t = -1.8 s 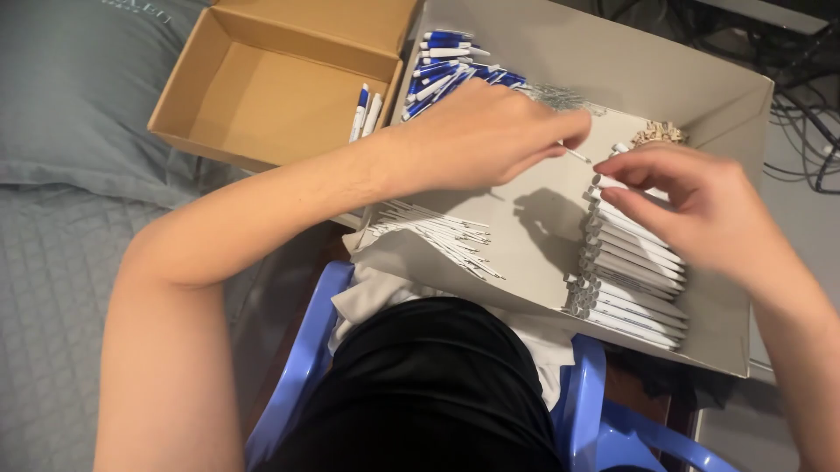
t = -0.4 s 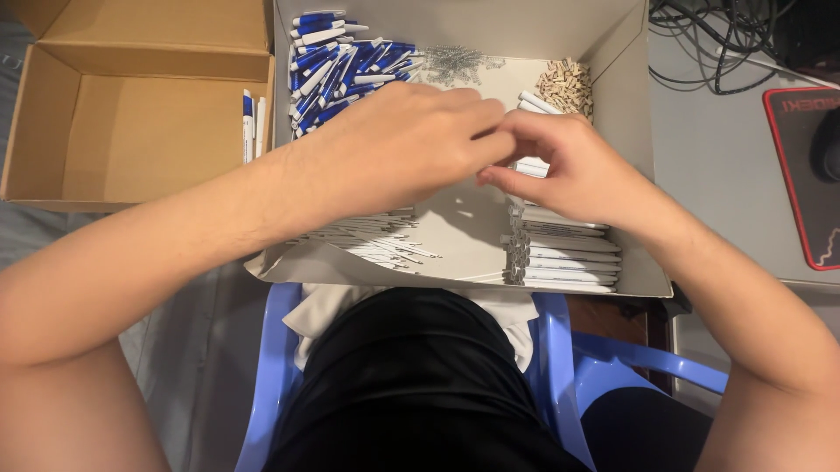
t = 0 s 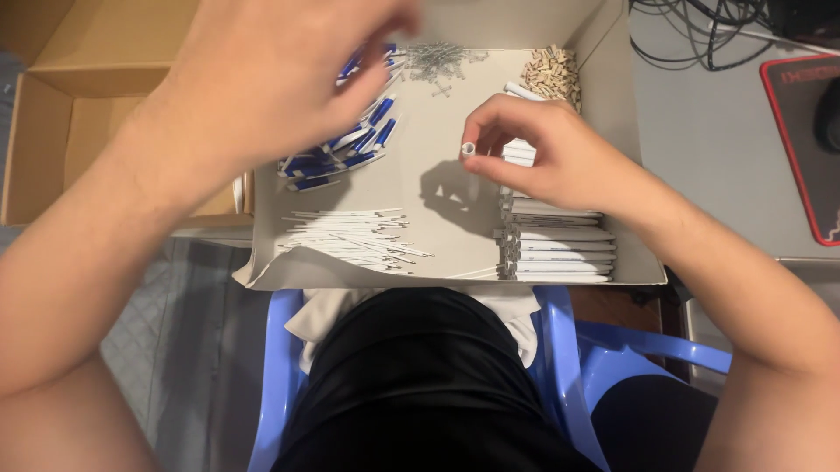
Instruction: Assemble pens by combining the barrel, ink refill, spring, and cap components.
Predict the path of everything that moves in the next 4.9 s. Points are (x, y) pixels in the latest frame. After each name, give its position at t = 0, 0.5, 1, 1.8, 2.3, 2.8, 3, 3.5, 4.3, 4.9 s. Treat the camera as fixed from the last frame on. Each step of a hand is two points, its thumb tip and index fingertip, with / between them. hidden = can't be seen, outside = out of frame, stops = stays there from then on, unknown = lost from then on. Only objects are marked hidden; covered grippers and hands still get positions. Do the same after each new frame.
white pen barrel: (469, 153) (459, 183) (458, 180) (452, 187) (451, 187) (455, 187) (454, 186) (455, 190) stops
blue and white pen cap: hidden hidden hidden (457, 160) (454, 163) (440, 130) (428, 139) (438, 204) (440, 214) (436, 214)
left hand: (358, 53)/(388, 32) (339, 142)/(326, 120) (324, 113)/(319, 108) (408, 115)/(427, 148) (413, 126)/(430, 151) (430, 123)/(434, 118) (417, 141)/(435, 129) (426, 203)/(442, 192) (420, 208)/(432, 205) (416, 204)/(429, 207)
right hand: (468, 165)/(470, 152) (466, 187)/(464, 172) (464, 184)/(456, 186) (459, 190)/(481, 193) (459, 191)/(472, 192) (459, 196)/(460, 195) (461, 193)/(459, 194) (462, 200)/(453, 195) (549, 75)/(536, 86) (540, 73)/(538, 77)

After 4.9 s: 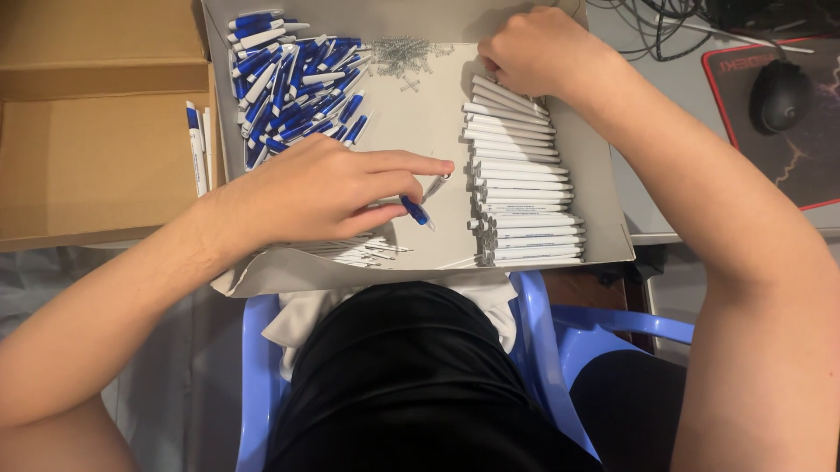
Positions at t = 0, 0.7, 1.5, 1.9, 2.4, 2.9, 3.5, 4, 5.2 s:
white pen barrel: (436, 186) (446, 177) (450, 180) (452, 181) (455, 178) (452, 174) (441, 178) (430, 145) (476, 161)
blue and white pen cap: (413, 210) (415, 223) (424, 232) (432, 236) (439, 233) (438, 224) (415, 220) (392, 191) (396, 154)
left hand: (393, 201)/(406, 204) (395, 214)/(406, 219) (408, 220)/(409, 224) (412, 229)/(424, 230) (428, 231)/(438, 233) (428, 221)/(439, 224) (401, 214)/(412, 216) (386, 187)/(397, 192) (388, 156)/(388, 151)
right hand: (504, 67)/(503, 70) (458, 156)/(456, 157) (473, 174)/(468, 177) (479, 178)/(467, 174) (477, 169)/(467, 169) (476, 167)/(465, 166) (458, 181)/(441, 164) (443, 142)/(435, 144) (446, 153)/(421, 149)

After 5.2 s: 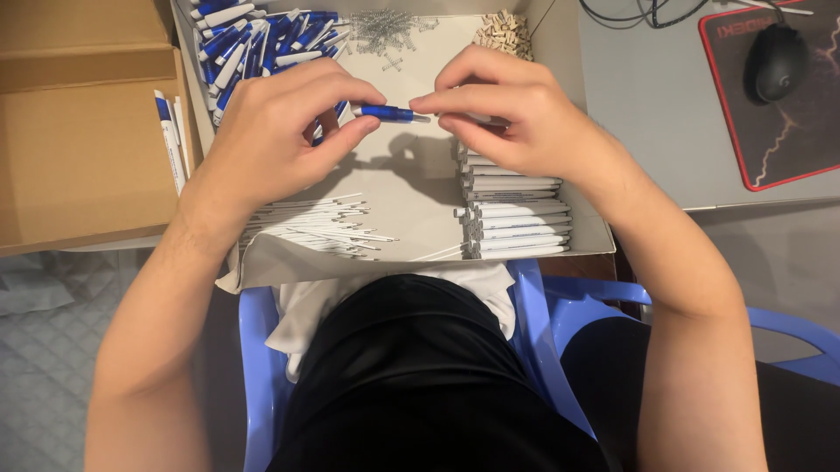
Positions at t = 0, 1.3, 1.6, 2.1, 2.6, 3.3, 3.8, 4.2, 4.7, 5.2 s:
white pen barrel: (479, 119) (464, 128) (460, 139) (457, 156) (460, 170) (466, 164) (459, 169) (461, 171) (465, 171) (458, 173)
blue and white pen cap: (386, 113) (395, 133) (386, 149) (390, 160) (397, 178) (399, 169) (395, 177) (399, 180) stops
left hand: (376, 115)/(376, 109) (384, 146)/(389, 135) (372, 164)/(386, 141) (376, 177)/(392, 154) (414, 183)/(423, 168) (408, 171)/(416, 165) (410, 188)/(419, 163) (409, 188)/(422, 172) (406, 181)/(418, 184) (415, 196)/(421, 180)
right hand: (444, 111)/(415, 107) (437, 134)/(406, 113) (431, 155)/(409, 122) (436, 164)/(436, 147) (447, 191)/(433, 157) (496, 167)/(466, 156) (493, 169)/(462, 161) (492, 170)/(461, 163) (499, 169)/(481, 164) (502, 165)/(486, 178)

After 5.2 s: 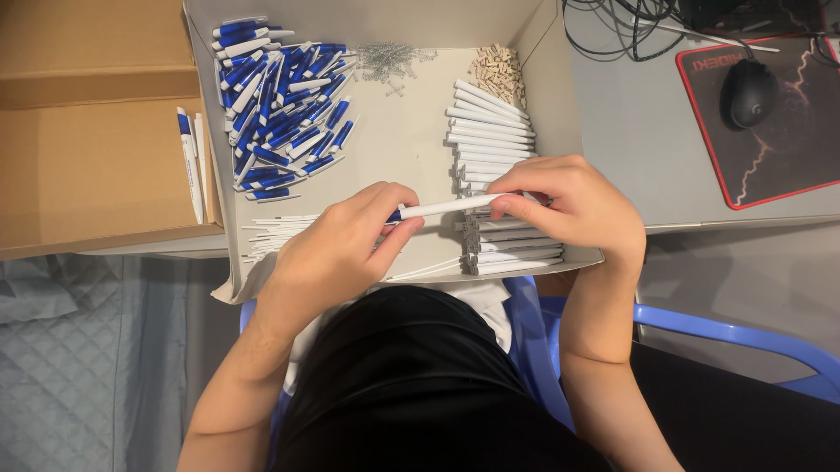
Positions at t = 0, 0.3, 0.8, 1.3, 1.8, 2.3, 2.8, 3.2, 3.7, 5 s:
left hand: (413, 226)/(420, 211) (409, 222)/(415, 209) (403, 206)/(409, 215) (413, 230)/(417, 211) (414, 231)/(416, 214) (407, 211)/(411, 217) (409, 222)/(419, 213) (414, 236)/(416, 209) (408, 223)/(410, 212) (413, 233)/(415, 216)
right hand: (495, 197)/(480, 208) (492, 195)/(481, 210) (493, 207)/(486, 202) (494, 201)/(482, 210) (494, 198)/(492, 224) (494, 216)/(487, 199) (496, 208)/(488, 209) (497, 205)/(486, 213) (497, 209)/(482, 203) (498, 204)/(487, 214)

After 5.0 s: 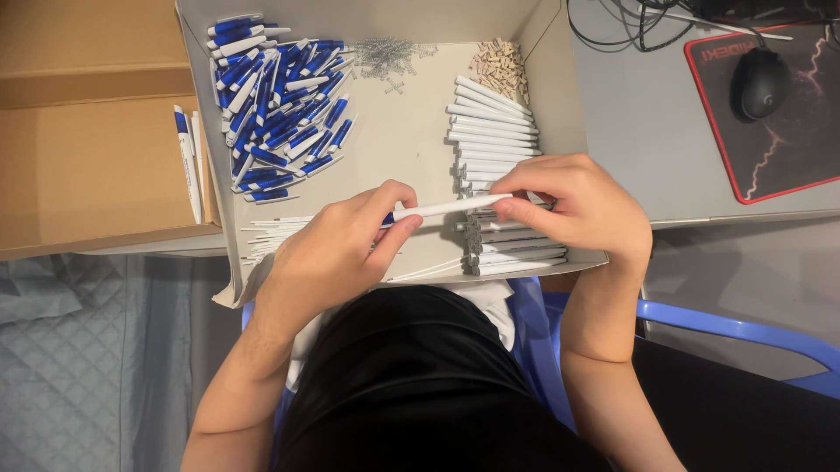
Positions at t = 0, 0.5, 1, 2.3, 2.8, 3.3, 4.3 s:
right hand: (497, 198)/(486, 207) (494, 206)/(482, 207) (493, 202)/(487, 219) (492, 211)/(486, 224) (495, 209)/(497, 235) (491, 216)/(482, 213) (490, 216)/(483, 230)

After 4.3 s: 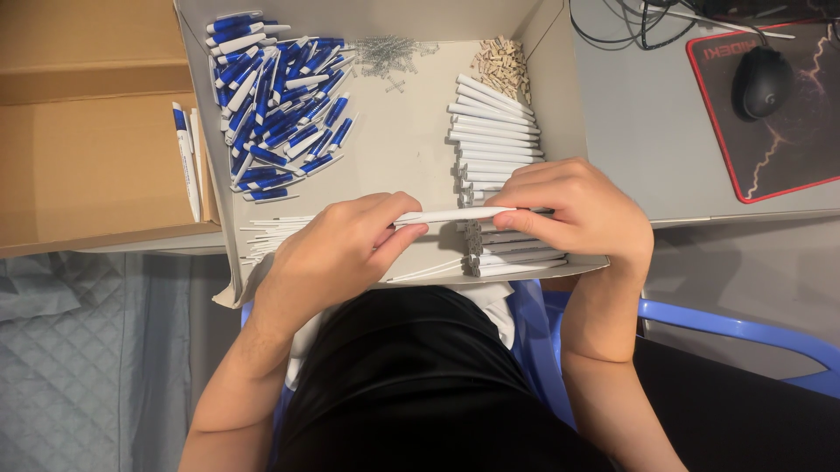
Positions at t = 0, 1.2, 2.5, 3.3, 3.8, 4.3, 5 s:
white pen barrel: (458, 214) (458, 217) (92, 126) (180, 175) (176, 159) stops
blue and white pen cap: (395, 222) hidden (18, 82) hidden hidden (169, 119) (169, 119)
left hand: (413, 232)/(417, 222) (415, 235)/(435, 217) (11, 24)/(31, 40) (184, 101)/(152, 164) (214, 119)/(233, 102) (315, 197)/(325, 202) (327, 206)/(323, 206)

